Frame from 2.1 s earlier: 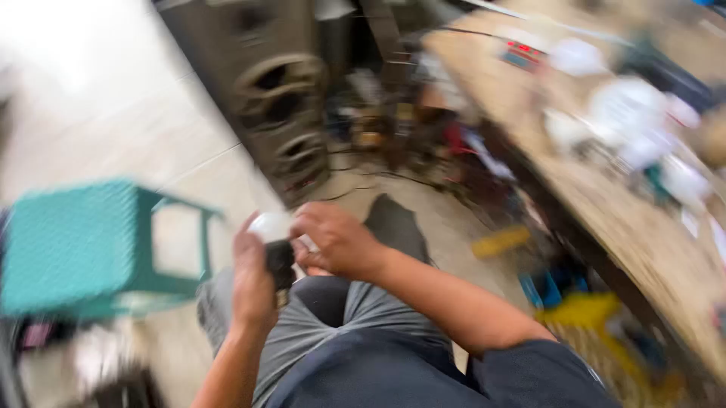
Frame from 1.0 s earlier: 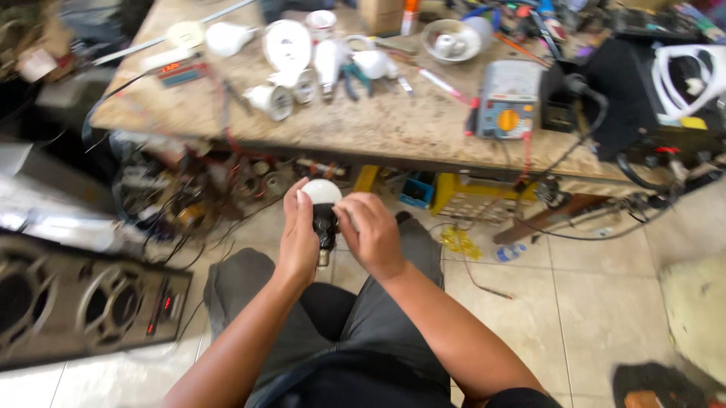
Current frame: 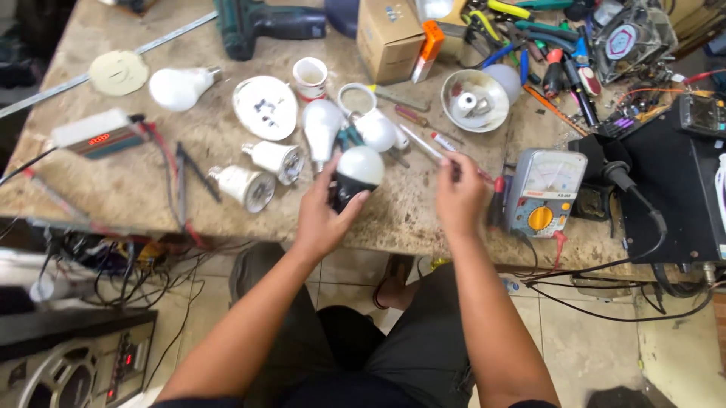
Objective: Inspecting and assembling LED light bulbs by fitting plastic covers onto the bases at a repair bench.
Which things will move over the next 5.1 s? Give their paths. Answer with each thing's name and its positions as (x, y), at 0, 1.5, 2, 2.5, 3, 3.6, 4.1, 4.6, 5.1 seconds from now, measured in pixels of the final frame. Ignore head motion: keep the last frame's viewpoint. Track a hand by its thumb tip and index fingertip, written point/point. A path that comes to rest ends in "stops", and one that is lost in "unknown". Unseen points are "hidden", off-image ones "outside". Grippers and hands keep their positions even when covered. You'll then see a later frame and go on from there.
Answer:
black-taped bulb base: (348, 192) (335, 197) (332, 198) (339, 205) (353, 223) (361, 222) (360, 226) (365, 226) (369, 236)
frosted plastic bulb dome: (361, 165) (356, 160) (349, 161) (362, 171) (380, 188) (398, 207) (399, 215) (399, 224) (400, 233)
white pen with blue tip: (423, 144) (367, 200) (358, 206) (391, 203) (374, 241) (431, 180) (415, 185) stops
left hand: (364, 195)/(337, 154) (307, 163)/(355, 172) (316, 170)/(347, 198) (325, 174)/(351, 204) (358, 197)/(361, 226) (361, 198)/(370, 225) (364, 199)/(370, 221) (366, 200)/(371, 219) (387, 253)/(388, 221)
right hand: (441, 165)/(442, 158) (373, 215)/(369, 205) (366, 215)/(362, 204) (389, 204)/(386, 193) (375, 220)/(371, 209) (421, 194)/(426, 164) (381, 230)/(376, 223) (383, 218)/(382, 211) (390, 221)/(390, 213)

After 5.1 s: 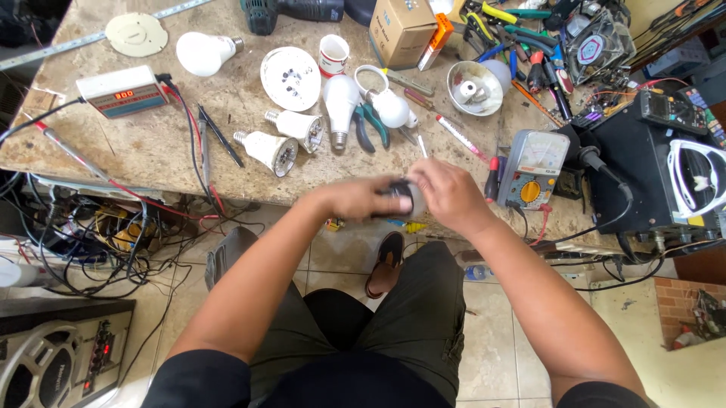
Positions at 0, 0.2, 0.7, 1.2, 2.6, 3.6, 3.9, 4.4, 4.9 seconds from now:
black-taped bulb base: (392, 195) (396, 209) (359, 207) (373, 203) (284, 270) (199, 339) (287, 394) (220, 397) outside
frosted plastic bulb dome: (414, 198) (422, 204) (372, 183) (397, 178) (367, 251) hidden hidden hidden hidden
strip of black tape: hidden (417, 173) (447, 216) (462, 156) (426, 210) (415, 264) hidden hidden hidden
left hand: (415, 205)/(407, 185) (411, 233)/(414, 172) (386, 216)/(357, 170) (399, 208)/(376, 171) (304, 279)/(271, 251) (235, 333)/(224, 329) outside/(314, 385) (248, 377)/(205, 369) outside
right hand: (413, 181)/(410, 176) (432, 157)/(431, 158) (529, 225)/(520, 223) (547, 107)/(531, 109) (443, 257)/(440, 253) (436, 300)/(434, 289) (331, 371)/(320, 365) (276, 389)/(268, 383) (222, 406)/(218, 406)

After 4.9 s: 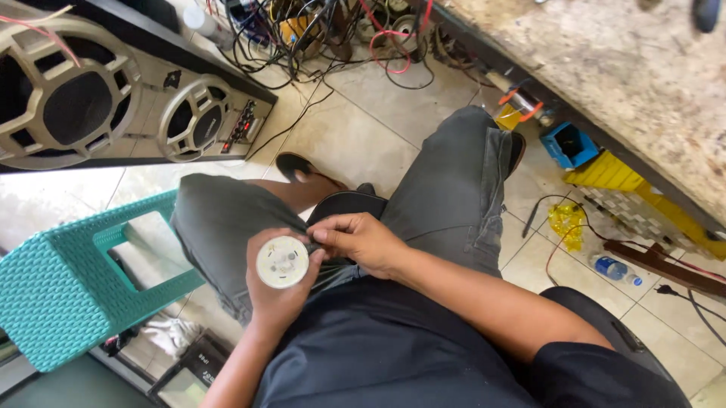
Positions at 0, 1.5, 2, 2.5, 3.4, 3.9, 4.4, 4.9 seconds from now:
black-taped bulb base: (282, 262) (226, 262) (243, 239) (492, 82) outside outside (723, 60) (694, 56)
frosted plastic bulb dome: hidden hidden (307, 189) outside (713, 75) stops
left hand: (322, 255)/(281, 230) (251, 257)/(219, 244) (271, 232)/(235, 224) (527, 106)/(504, 53) outside outside outside (674, 116)/outside
right hand: (316, 236)/(311, 233) (323, 163)/(306, 154) (291, 173)/(299, 177) outside outside outside outside (723, 222)/outside

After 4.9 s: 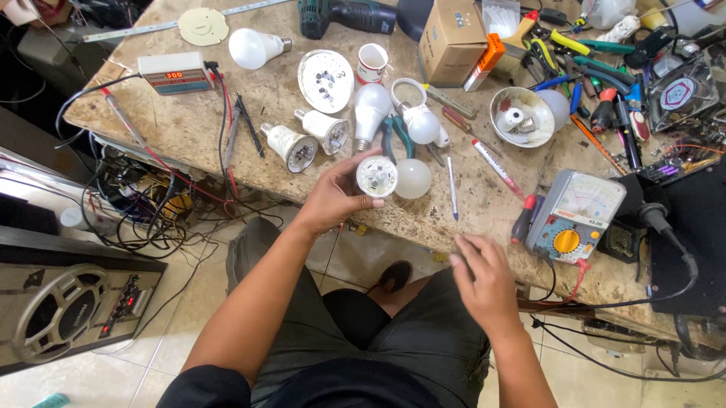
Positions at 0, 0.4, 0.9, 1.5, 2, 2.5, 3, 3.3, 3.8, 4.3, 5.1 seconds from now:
black-taped bulb base: (377, 177) (374, 180) (373, 179) (371, 177) (369, 175) (363, 169) (359, 168) (364, 172) (378, 190) (378, 190) (271, 100)
left hand: (385, 206)/(378, 148) (379, 208)/(379, 155) (376, 209)/(375, 154) (373, 209)/(372, 152) (372, 206)/(372, 150) (368, 192)/(366, 147) (357, 170)/(361, 147) (376, 191)/(370, 152) (388, 209)/(383, 160) (392, 208)/(384, 164) (287, 114)/(261, 83)
right hand: (454, 255)/(454, 237) (475, 266)/(471, 247) (446, 278)/(435, 281) (416, 294)/(402, 272) (400, 309)/(387, 291) (374, 304)/(370, 301) (362, 318)/(358, 308) (364, 288)/(355, 278) (326, 269)/(338, 275) (332, 243)/(339, 224) (396, 198)/(419, 153)

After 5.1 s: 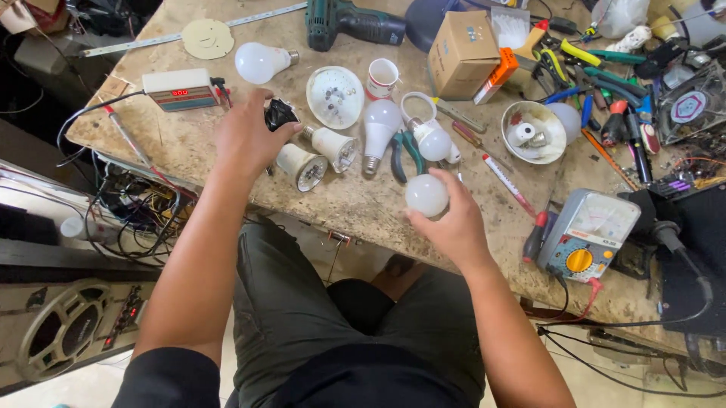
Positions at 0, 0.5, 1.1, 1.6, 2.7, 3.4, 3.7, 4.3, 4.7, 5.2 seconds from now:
frosted plastic bulb dome: (427, 195) (454, 215) (427, 203) (390, 202) (396, 207) (403, 205) (431, 192) (447, 200) (417, 224) (408, 232)
cream LED bulb base: (301, 167) (301, 167) (302, 168) (345, 194) (363, 219) (367, 216) (392, 206) (381, 187) stops
white LED bulb base: (334, 147) (334, 147) (334, 147) (334, 147) (334, 147) (334, 147) (334, 147) (340, 149) (364, 203) (378, 233)
left hand: (296, 131)/(269, 98) (265, 151)/(296, 120) (299, 187)/(307, 148) (339, 207)/(349, 172) (382, 238)/(378, 186) (387, 239)/(383, 183) (387, 222)/(405, 183) (329, 164)/(344, 130) (365, 227)/(364, 183) (377, 251)/(390, 210)
right hand: (408, 217)/(432, 171) (476, 218)/(455, 190) (434, 195)/(425, 179) (368, 230)/(396, 174) (392, 210)/(387, 181) (391, 217)/(403, 181) (426, 196)/(438, 172) (459, 209)/(451, 176) (411, 244)/(428, 195) (401, 252)/(414, 201)

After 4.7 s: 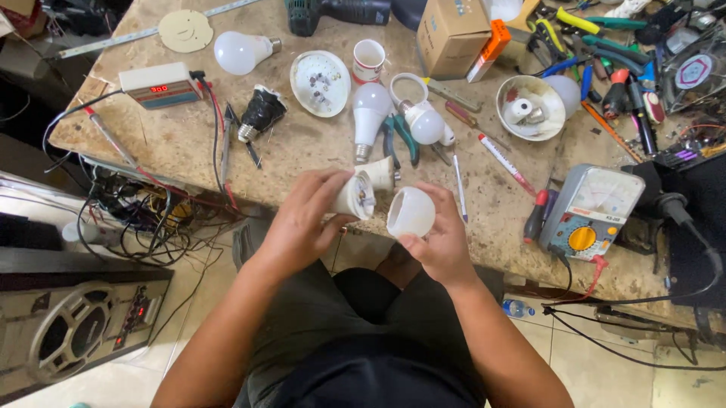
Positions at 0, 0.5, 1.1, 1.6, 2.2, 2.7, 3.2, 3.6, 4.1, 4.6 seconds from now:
frosted plastic bulb dome: (411, 213) (401, 222) (399, 216) (396, 212) (398, 214) (394, 213) (399, 217) (406, 225) stops
white LED bulb base: (353, 195) (369, 225) (367, 228) (368, 231) (371, 238) (363, 229) (364, 232) (368, 236) stops
left hand: (356, 219)/(351, 174) (370, 243)/(379, 201) (394, 250)/(381, 195) (383, 228)/(382, 199) (384, 221)/(393, 211) (394, 247)/(371, 190) (398, 252)/(367, 183) (402, 255)/(360, 183) (394, 249)/(377, 208) (388, 255)/(376, 228)
right hand: (404, 234)/(420, 182) (393, 243)/(406, 189) (418, 223)/(402, 188) (404, 209)/(391, 188) (392, 210)/(394, 199) (397, 227)/(391, 186) (413, 230)/(402, 184) (410, 250)/(410, 185) (411, 268)/(415, 199) (401, 264)/(408, 199)

